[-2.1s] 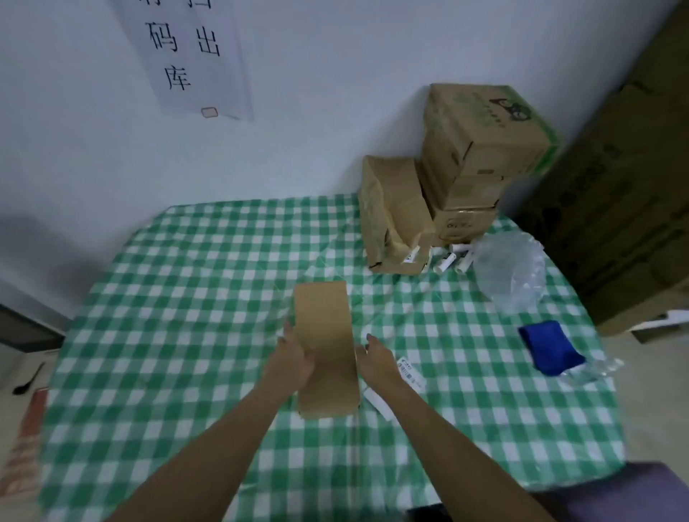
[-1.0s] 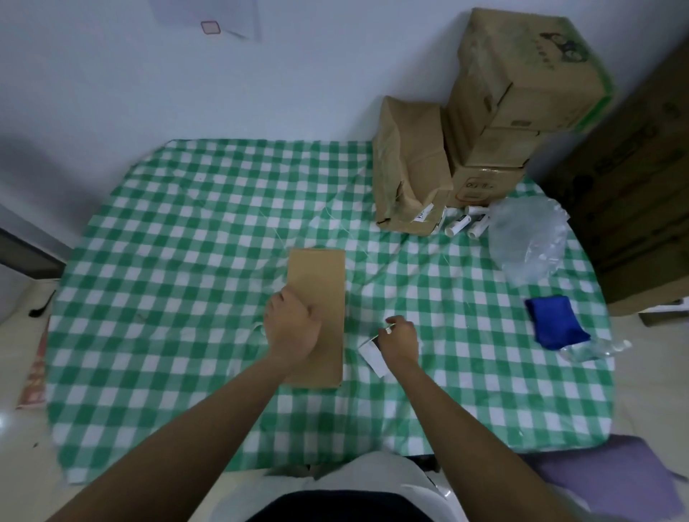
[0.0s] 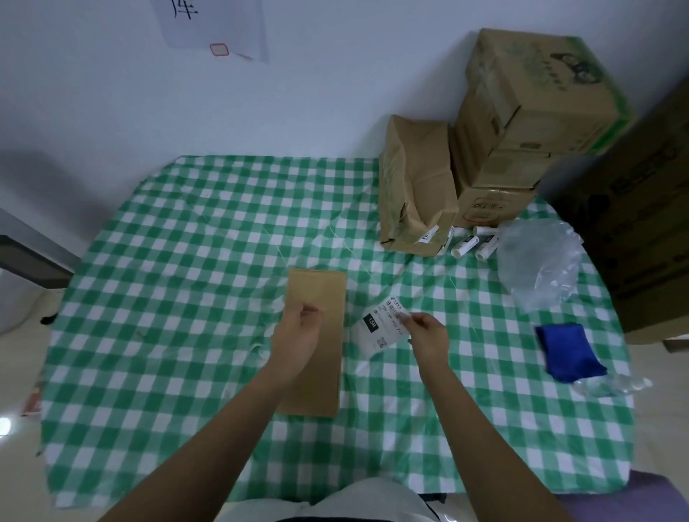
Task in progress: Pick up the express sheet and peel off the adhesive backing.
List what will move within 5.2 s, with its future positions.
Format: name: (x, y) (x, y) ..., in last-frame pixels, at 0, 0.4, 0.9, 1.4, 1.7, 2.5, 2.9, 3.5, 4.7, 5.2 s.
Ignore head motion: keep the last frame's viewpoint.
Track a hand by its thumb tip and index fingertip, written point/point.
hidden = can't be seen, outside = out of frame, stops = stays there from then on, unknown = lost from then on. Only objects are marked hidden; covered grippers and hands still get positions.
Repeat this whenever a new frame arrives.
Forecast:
white printed express label: (380, 327) (341, 313) (309, 298) (318, 315) (303, 330) (304, 344) (295, 334) stops
left hand: (316, 311)/(322, 311) (340, 330)/(343, 298) (328, 318)/(332, 286) (322, 315)/(334, 291) (316, 311)/(330, 289) (315, 305)/(325, 305) (298, 296)/(309, 306) (290, 294)/(303, 307) (297, 298)/(310, 310) (289, 300)/(306, 305)
right hand: (402, 313)/(403, 319) (369, 299)/(369, 309) (334, 298)/(320, 303) (342, 294)/(319, 304) (337, 295)/(323, 311) (324, 307)/(317, 317) (317, 307)/(310, 317) (319, 308)/(314, 318) (320, 303)/(332, 325) (321, 304)/(336, 328)

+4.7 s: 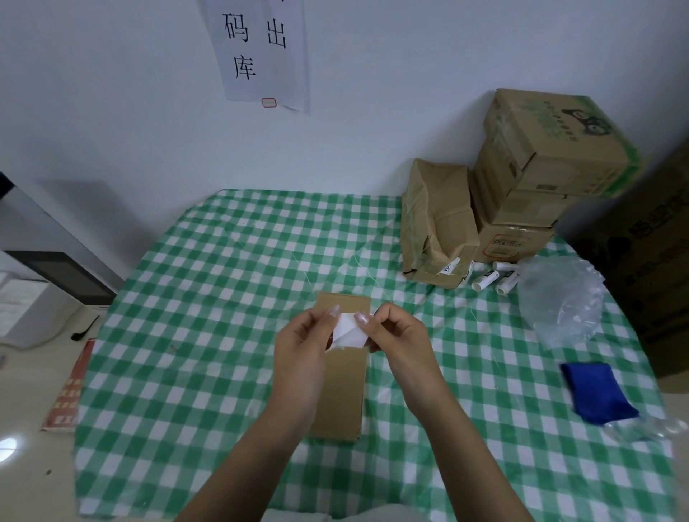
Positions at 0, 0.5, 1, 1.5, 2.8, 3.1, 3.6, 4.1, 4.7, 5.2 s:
white printed express label: (343, 330) (343, 337) (344, 331) (340, 334) (318, 318) (322, 320) (317, 317) stops
blank white backing paper: hidden hidden hidden hidden (348, 319) (351, 318) (353, 316) (356, 318) (362, 320) (368, 321)
left hand: (336, 309)/(347, 321) (327, 313)/(341, 319) (347, 297)/(354, 311) (346, 310)/(346, 323) (308, 294)/(320, 315) (307, 294)/(320, 326) (298, 290)/(307, 325) (294, 289)/(301, 325) (292, 290)/(297, 322) (287, 290)/(291, 324)
right hand: (357, 315)/(366, 336) (357, 317)/(370, 340) (345, 330)/(359, 334) (346, 327)/(364, 338) (354, 321)/(358, 330) (339, 331)/(336, 341) (349, 327)/(341, 328) (357, 326)/(349, 327) (370, 328)/(364, 327) (379, 328)/(376, 332)

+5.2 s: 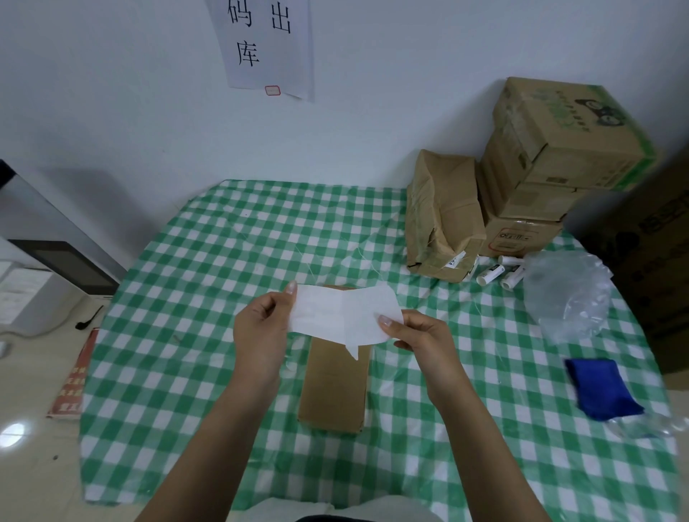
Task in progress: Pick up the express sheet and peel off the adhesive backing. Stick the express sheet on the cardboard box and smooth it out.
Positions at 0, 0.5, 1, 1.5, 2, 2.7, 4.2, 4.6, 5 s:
white printed express label: (319, 313) (320, 313) (318, 324) (325, 332) (326, 339) (311, 321) (306, 312) (317, 321) (351, 321)
blank white backing paper: (372, 314) (377, 314) (377, 329) (382, 341) (382, 351) (428, 367) (437, 397) stops
left hand: (290, 282)/(295, 316) (288, 281)/(295, 313) (283, 287)/(288, 315) (293, 296)/(300, 324) (296, 300)/(302, 329) (274, 288)/(286, 315) (279, 293)/(297, 312) (290, 297)/(300, 303) (296, 296)/(302, 306)
right hand: (384, 321)/(380, 325) (387, 319)/(385, 323) (390, 336)/(390, 339) (396, 346)/(392, 353) (396, 354)/(394, 361) (431, 373)/(432, 381) (318, 331)/(334, 316) (353, 325)/(348, 318) (365, 315)/(370, 320)

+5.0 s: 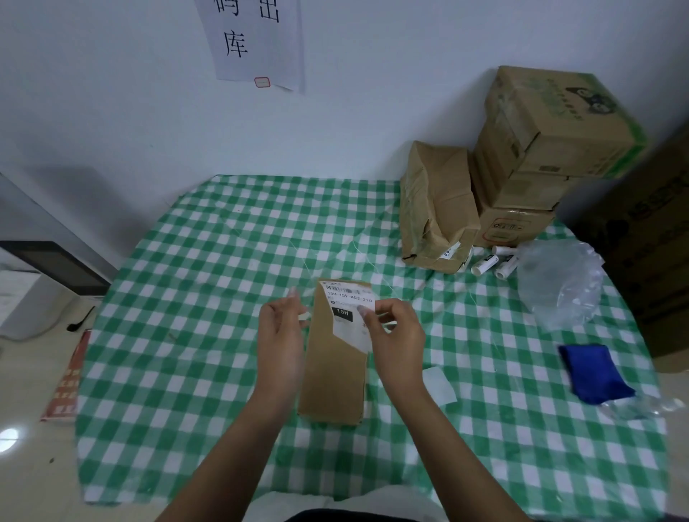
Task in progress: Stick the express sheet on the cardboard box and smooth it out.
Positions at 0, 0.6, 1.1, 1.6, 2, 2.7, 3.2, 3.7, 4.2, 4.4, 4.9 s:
white printed express label: (349, 313) (335, 357) (335, 353) (334, 346) stops
left hand: (293, 290)/(299, 299) (320, 356)/(314, 361) (323, 351)/(317, 360) (329, 343)/(316, 357) (330, 343)/(315, 355) (328, 343)/(315, 356) (334, 342)/(316, 359) (337, 340)/(309, 355) (335, 328)/(310, 355) (335, 331)/(310, 355) (337, 339)/(306, 351)
right hand: (363, 308)/(368, 312) (347, 349)/(347, 351) (344, 344)/(352, 351) (341, 334)/(350, 341) (342, 336)/(351, 341) (342, 335)/(350, 342) (337, 338)/(358, 337) (339, 335)/(362, 334) (342, 329)/(363, 333) (340, 330)/(363, 334) (341, 325)/(363, 332)

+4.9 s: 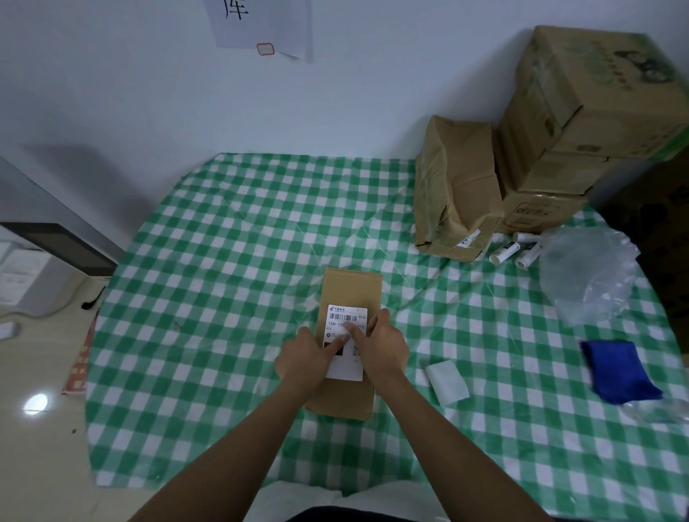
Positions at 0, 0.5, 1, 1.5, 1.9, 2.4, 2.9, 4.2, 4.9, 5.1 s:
left hand: (346, 334)/(313, 345) (348, 342)/(315, 347) (347, 344)/(316, 348) (349, 354)/(317, 347) (342, 346)/(313, 349) (347, 362)/(314, 350) (335, 342)/(310, 350) (340, 324)/(318, 350) stops
right hand: (350, 319)/(374, 327) (342, 325)/(373, 324) (339, 327)/(372, 326) (337, 339)/(368, 333) (342, 335)/(367, 334) (340, 352)/(366, 337) (344, 337)/(367, 337) (351, 325)/(370, 327) (354, 319)/(373, 321) (354, 319)/(375, 321)

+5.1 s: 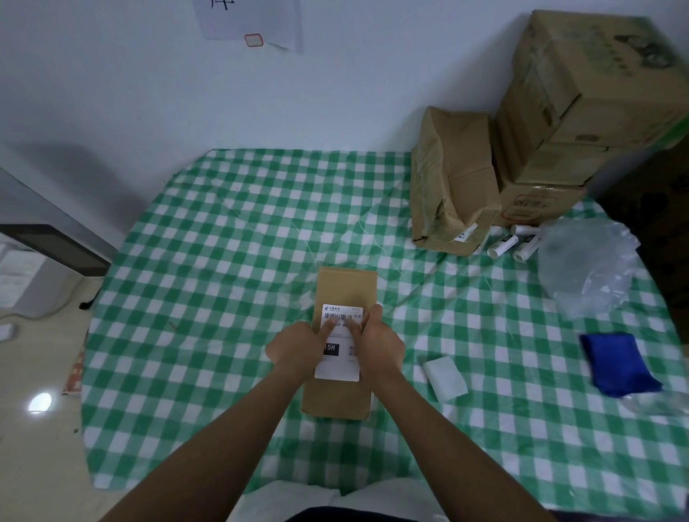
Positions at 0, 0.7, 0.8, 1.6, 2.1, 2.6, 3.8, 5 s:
left hand: (338, 319)/(313, 351) (341, 314)/(311, 351) (341, 313)/(313, 352) (341, 311)/(311, 352) (342, 310)/(311, 351) (328, 305)/(308, 346) (329, 310)/(311, 347) (339, 321)/(310, 342)
right hand: (349, 317)/(371, 319) (350, 309)/(373, 312) (349, 307)/(374, 310) (351, 302)/(375, 304) (351, 300)/(375, 304) (359, 303)/(370, 316) (359, 305)/(377, 328) (350, 316)/(371, 330)

